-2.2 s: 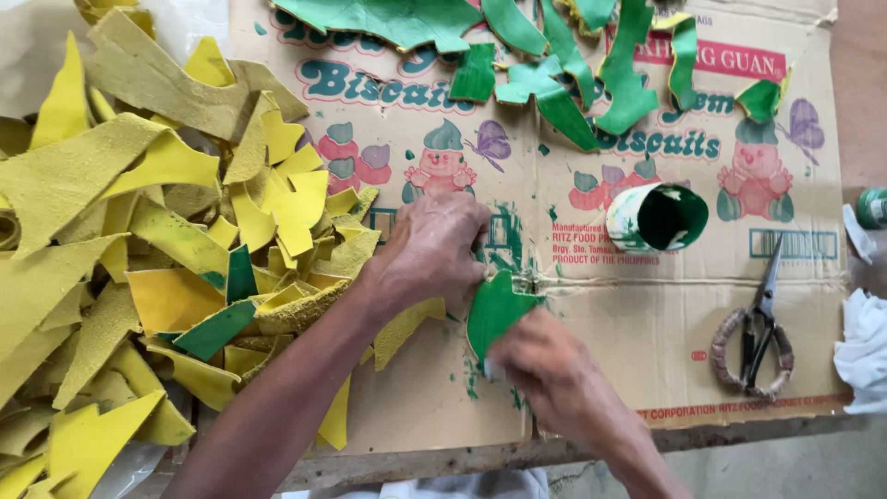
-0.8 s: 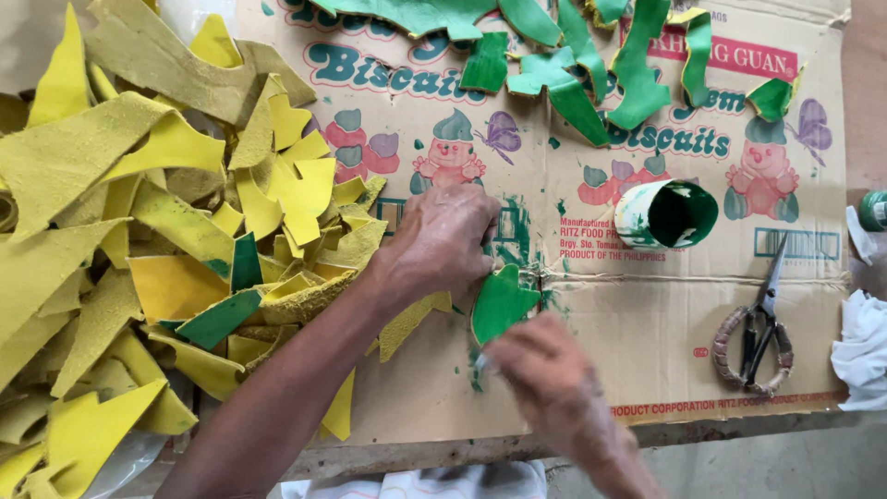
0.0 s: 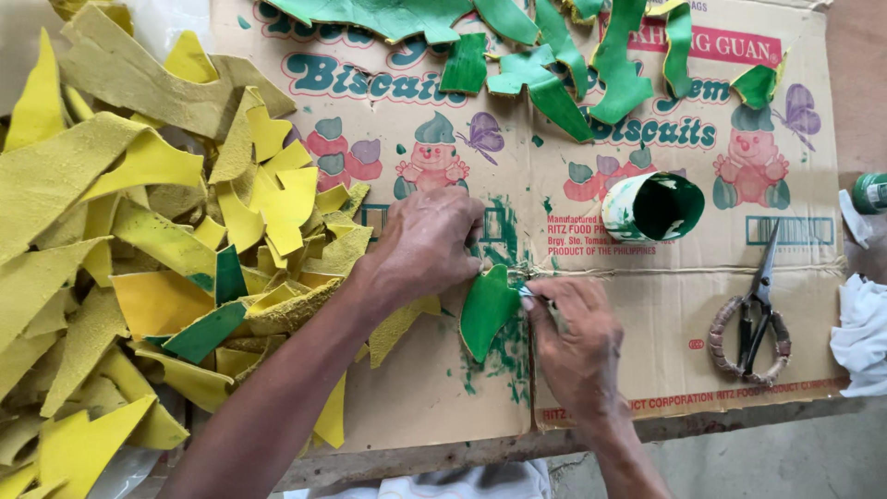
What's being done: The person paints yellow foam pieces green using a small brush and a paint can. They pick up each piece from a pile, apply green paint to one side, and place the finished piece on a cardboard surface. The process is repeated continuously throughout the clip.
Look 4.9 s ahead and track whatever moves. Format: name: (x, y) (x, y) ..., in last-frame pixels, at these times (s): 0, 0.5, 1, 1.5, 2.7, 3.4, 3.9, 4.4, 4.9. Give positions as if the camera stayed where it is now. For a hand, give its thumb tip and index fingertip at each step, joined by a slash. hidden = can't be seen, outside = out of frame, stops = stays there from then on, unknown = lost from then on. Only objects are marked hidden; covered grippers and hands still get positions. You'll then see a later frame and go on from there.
green painted foam piece: (488, 309) (490, 312) (501, 313) (517, 287) (411, 119) (415, 56) (406, 82) stops
three-pronged yellow/green foam piece: (398, 326) (398, 326) (398, 326) (398, 326) (398, 326) (398, 326) (398, 326) (411, 280) (485, 304)
small paint-soaked dauber: (524, 295) (512, 274) (519, 365) (541, 337) (529, 323) (512, 333) (525, 318) (519, 317) (540, 330)
left hand: (477, 262)/(465, 240) (481, 267)/(465, 242) (494, 286)/(477, 246) (472, 321)/(500, 235) (418, 151)/(374, 34) (432, 101)/outside (332, 199)/(335, 200) (394, 307)/(394, 300) (440, 243)/(456, 226)
right hand: (529, 301)/(532, 284) (518, 277)/(519, 263) (524, 369)/(531, 355) (541, 342)/(552, 324) (527, 325)/(537, 310) (509, 336)/(519, 321) (528, 331)/(529, 305) (529, 326)/(522, 303) (546, 338)/(551, 312)

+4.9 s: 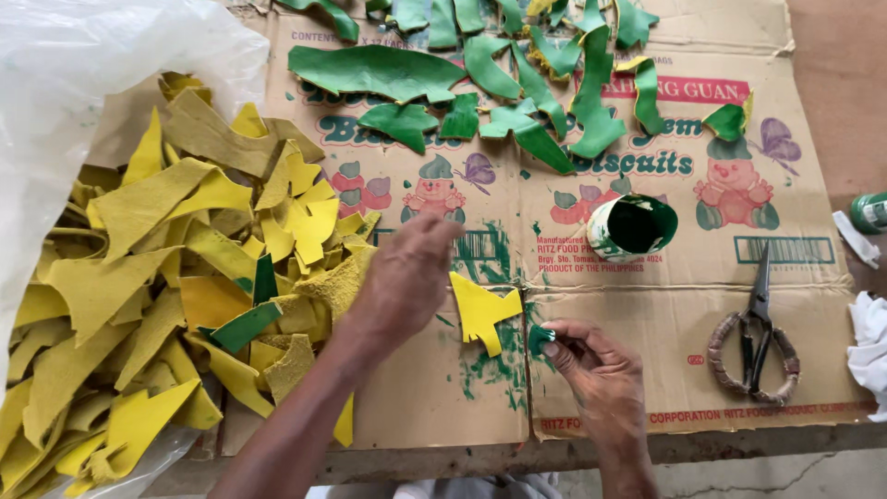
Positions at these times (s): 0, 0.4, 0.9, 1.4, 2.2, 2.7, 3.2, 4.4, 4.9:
three-pronged yellow/green foam piece: (482, 309) (485, 310) (508, 314) (488, 348) (481, 322) (484, 313) (490, 307) (473, 306) (460, 307)
small paint-soaked dauber: (541, 340) (579, 314) (542, 311) (644, 233) (631, 227) (629, 232) (554, 283) (483, 312) (457, 301)
left hand: (440, 254)/(455, 242) (459, 279)/(462, 276) (513, 355)/(500, 285) (461, 340)/(475, 323) (445, 336)/(451, 299) (451, 318)/(457, 292) (448, 305)/(452, 292) (445, 293)/(442, 277) (425, 294)/(424, 258)
right hand: (546, 347)/(549, 323) (582, 323)/(587, 301) (546, 316)/(549, 297) (649, 246)/(657, 218) (638, 228)/(634, 217) (638, 228)/(631, 218) (564, 295)/(560, 277) (490, 323)/(484, 309) (469, 307)/(455, 289)

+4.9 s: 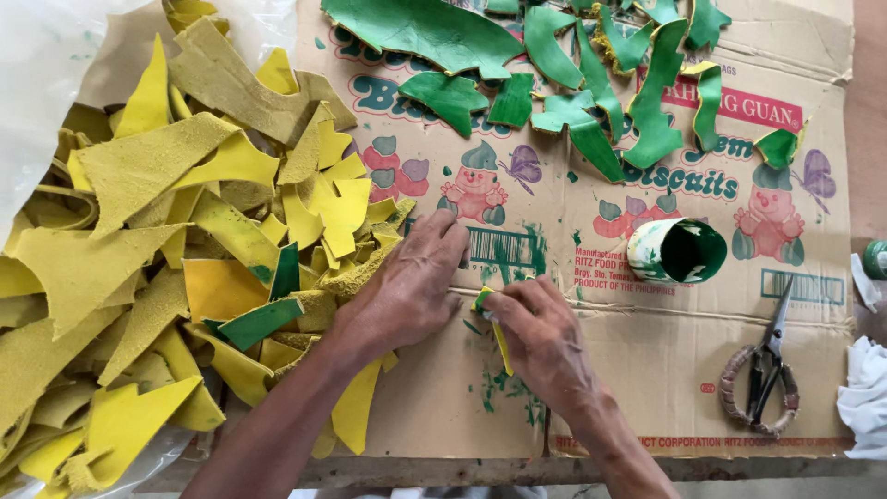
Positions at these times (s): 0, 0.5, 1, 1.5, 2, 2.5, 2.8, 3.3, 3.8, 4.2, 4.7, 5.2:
three-pronged yellow/green foam piece: (495, 319) (496, 324) (496, 319) (514, 329) (519, 325) (517, 321) (517, 319) (516, 316) (506, 334) (517, 341) (505, 323) (500, 306)
small paint-soaked dauber: (486, 308) (487, 306) (494, 301) (521, 302) (513, 355) (548, 320) (547, 293) (521, 377) (520, 332) (573, 330) (573, 315) (499, 261)
left hand: (452, 297)/(458, 258) (451, 297)/(457, 260) (452, 298)/(456, 264) (472, 322)/(481, 285) (479, 328)/(489, 307) (477, 325)/(476, 299) (473, 321)/(473, 299) (472, 319)/(471, 299) (481, 325)/(475, 303) (489, 327)/(519, 301) (465, 325)/(466, 302) (471, 314)/(464, 290)
right hand: (497, 315)/(487, 296) (495, 313)/(487, 301) (501, 301)/(494, 289) (521, 309)/(513, 294) (536, 370)/(516, 342) (553, 329)/(553, 314) (556, 300)/(558, 286) (529, 379)/(526, 362) (526, 338)/(521, 323) (578, 343)/(584, 323) (579, 327)/(582, 308) (505, 263)/(501, 252)

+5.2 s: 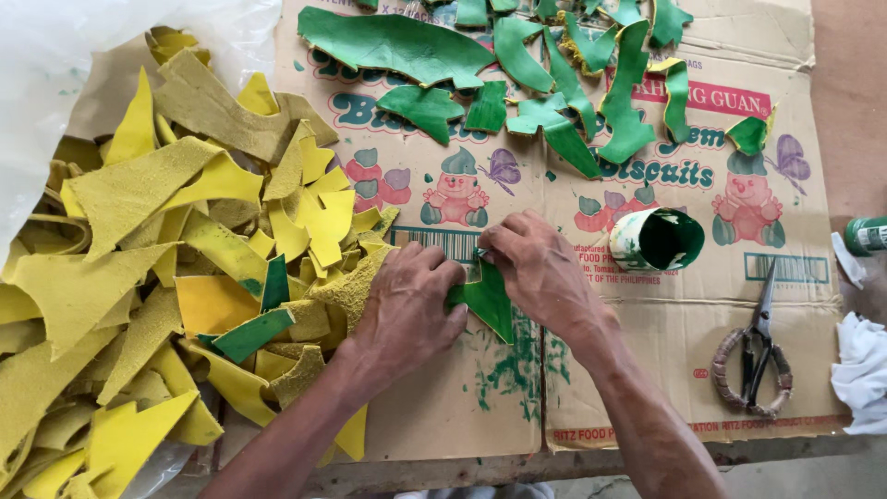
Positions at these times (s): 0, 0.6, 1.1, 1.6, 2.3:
small paint-soaked dauber: (484, 254) (489, 249) (477, 250) (491, 298) (531, 316)
left hand: (460, 307)/(453, 285) (459, 311)/(453, 288) (464, 311)/(453, 292) (462, 315)/(454, 294) (510, 245)/(516, 248)
right hand: (490, 255)/(485, 245) (499, 253)/(497, 237) (485, 253)/(481, 238) (502, 299)/(492, 285) (537, 320)/(531, 298)

